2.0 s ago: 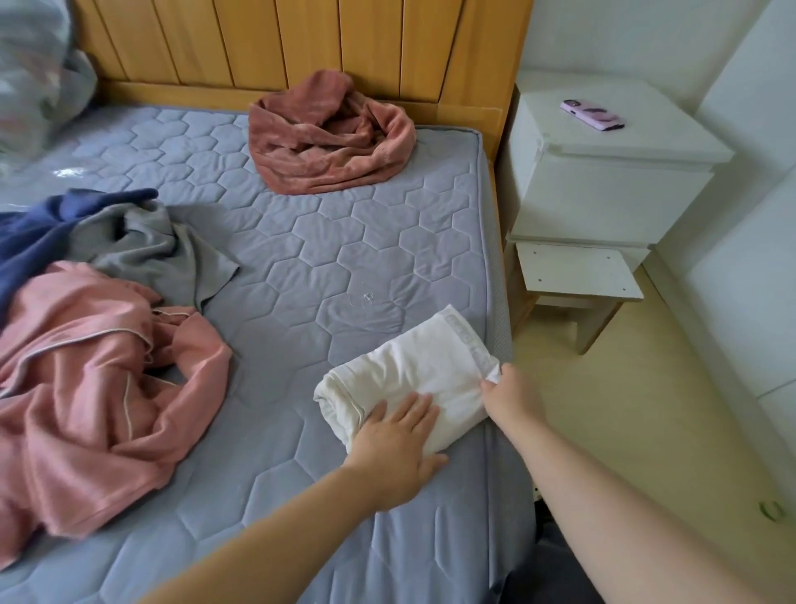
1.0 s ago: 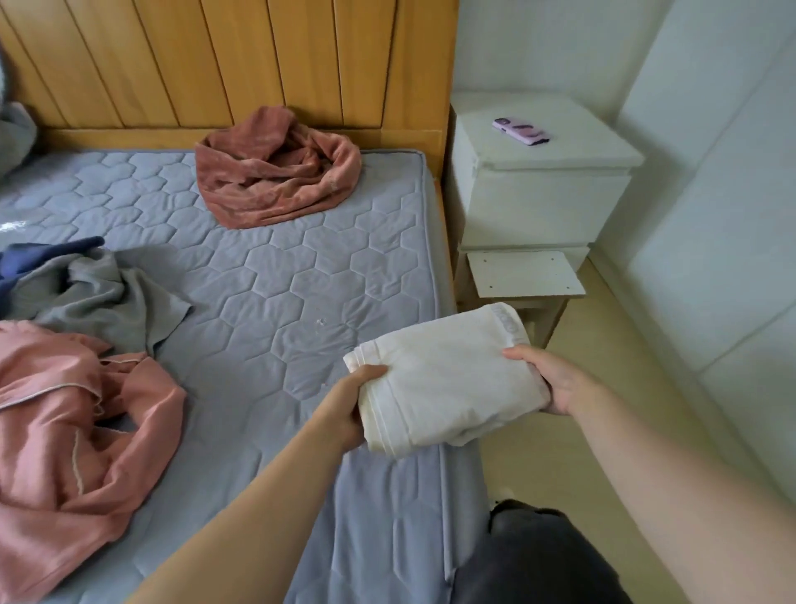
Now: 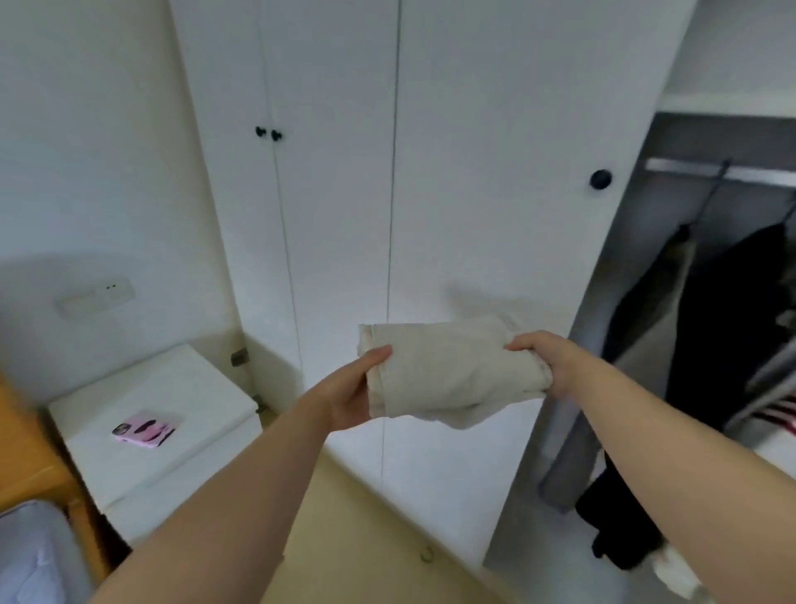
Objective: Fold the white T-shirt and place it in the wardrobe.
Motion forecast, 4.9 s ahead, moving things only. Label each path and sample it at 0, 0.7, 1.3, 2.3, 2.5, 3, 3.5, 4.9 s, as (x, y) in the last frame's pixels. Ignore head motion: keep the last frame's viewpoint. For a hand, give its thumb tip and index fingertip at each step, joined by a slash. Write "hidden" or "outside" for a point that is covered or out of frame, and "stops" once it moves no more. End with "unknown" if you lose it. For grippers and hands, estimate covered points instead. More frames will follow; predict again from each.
folded white T-shirt: (453, 370) outside outside outside outside outside outside outside
left hand: (398, 347)/(409, 357) (734, 86)/(721, 91) outside outside outside outside outside (326, 10)/outside
right hand: (508, 353)/(502, 357) outside outside outside outside outside outside (373, 38)/outside

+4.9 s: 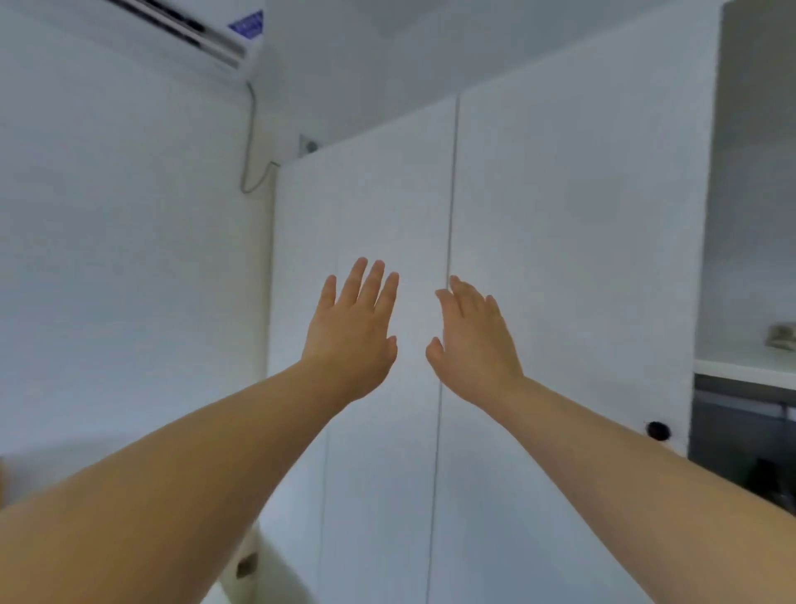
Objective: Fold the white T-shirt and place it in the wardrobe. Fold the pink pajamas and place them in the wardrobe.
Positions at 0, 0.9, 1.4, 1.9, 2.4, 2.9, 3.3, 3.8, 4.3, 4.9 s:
left hand: (399, 324)/(392, 261) outside outside unknown
right hand: (432, 334)/(441, 285) outside outside unknown

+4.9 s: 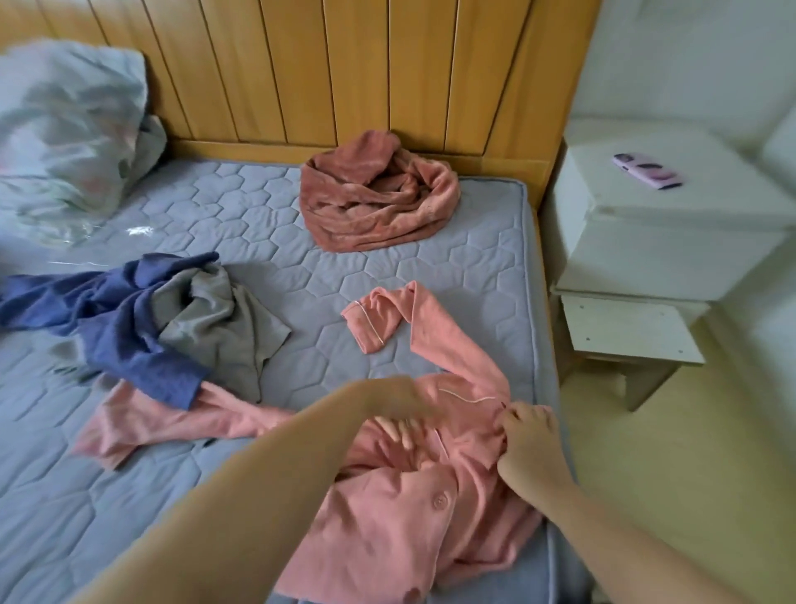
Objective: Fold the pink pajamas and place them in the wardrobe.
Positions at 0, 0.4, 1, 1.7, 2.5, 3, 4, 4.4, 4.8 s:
pink pajama top with white piping: (404, 467) (403, 488) (436, 458) (445, 454) (453, 451) (465, 450) (482, 506) (474, 552) (463, 541)
left hand: (434, 414)/(429, 426) (415, 430)/(413, 420) (409, 402)/(418, 381) (464, 385)/(451, 371) (456, 380)/(445, 388) (459, 337)/(449, 357) (483, 208)/(509, 212) (489, 314)/(464, 304) (417, 286)/(435, 287)
right hand: (512, 456)/(498, 434) (470, 453)/(495, 428) (525, 428)/(525, 405) (493, 425)/(489, 426) (495, 369)/(512, 390) (540, 329)/(543, 347) (610, 259)/(650, 282) (632, 309)/(636, 314) (608, 312)/(588, 327)

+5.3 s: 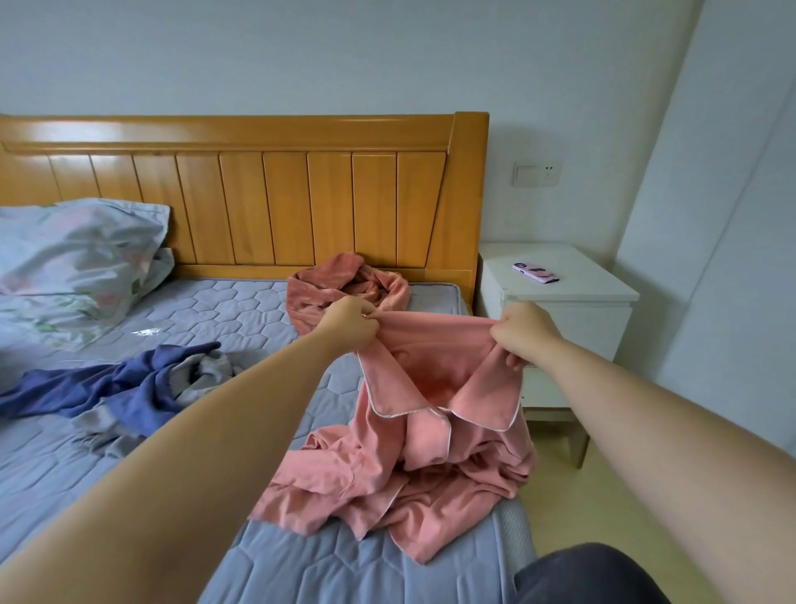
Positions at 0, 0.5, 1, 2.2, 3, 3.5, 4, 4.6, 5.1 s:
pink pajama top with white piping: (417, 442) (420, 432) (432, 428) (428, 438) (430, 428) (421, 429) (417, 377) (435, 159) (407, 287)
left hand: (363, 324)/(368, 332) (380, 322)/(385, 313) (411, 362)/(391, 344) (383, 359)/(383, 343) (405, 385)/(421, 329) (377, 350)/(384, 342) (364, 251)/(356, 251) outside (297, 65)/(275, 81)
right hand: (511, 337)/(501, 345) (512, 317)/(520, 321) (499, 307)/(495, 318) (515, 355)/(504, 333) (501, 313)/(509, 313) (505, 350)/(512, 345) (510, 223)/(516, 249) outside (558, 30)/(553, 46)

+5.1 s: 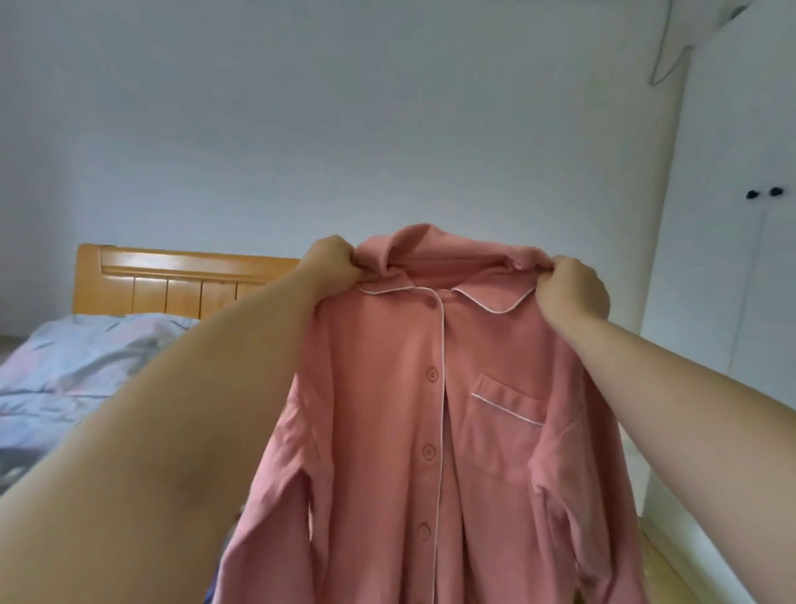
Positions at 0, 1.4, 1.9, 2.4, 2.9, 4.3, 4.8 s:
pink pajama top with white piping: (442, 436) (394, 575) outside outside (410, 588) outside outside
left hand: (375, 274)/(357, 279) (404, 571)/(399, 538) outside outside outside outside outside/(445, 595)
right hand: (549, 267)/(547, 271) (430, 559)/(444, 540) outside outside outside outside outside

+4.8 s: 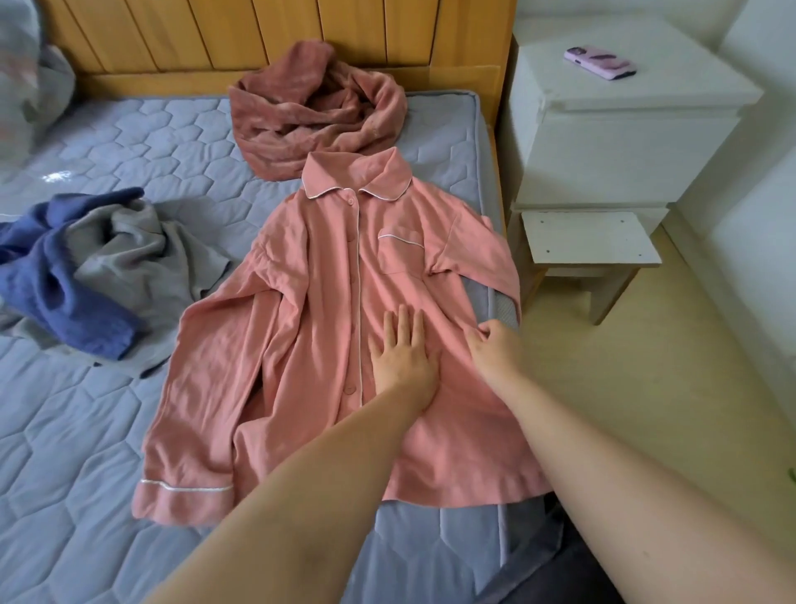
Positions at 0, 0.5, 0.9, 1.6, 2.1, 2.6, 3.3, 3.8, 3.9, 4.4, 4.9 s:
pink pajama top with white piping: (363, 336) (369, 337) (372, 335) (343, 375) (342, 363) (332, 364) (323, 372) (321, 373) (320, 377) (330, 368) (341, 362)
left hand: (435, 343)/(416, 308) (433, 356)/(412, 321) (437, 367)/(420, 333) (238, 507)/(228, 448) (264, 543)/(271, 453) (221, 493)/(238, 474) (120, 544)/(134, 483) (102, 540)/(126, 495) (96, 550)/(125, 503) (185, 540)/(216, 484) (321, 524)/(337, 511)
right hand: (469, 323)/(477, 331) (508, 287)/(506, 292) (482, 338)/(495, 359) (357, 503)/(349, 433) (355, 490)/(343, 455) (400, 463)/(383, 452) (355, 476)/(357, 452) (376, 474)/(369, 457) (368, 482)/(364, 470) (388, 491)/(372, 446) (468, 537)/(449, 523)

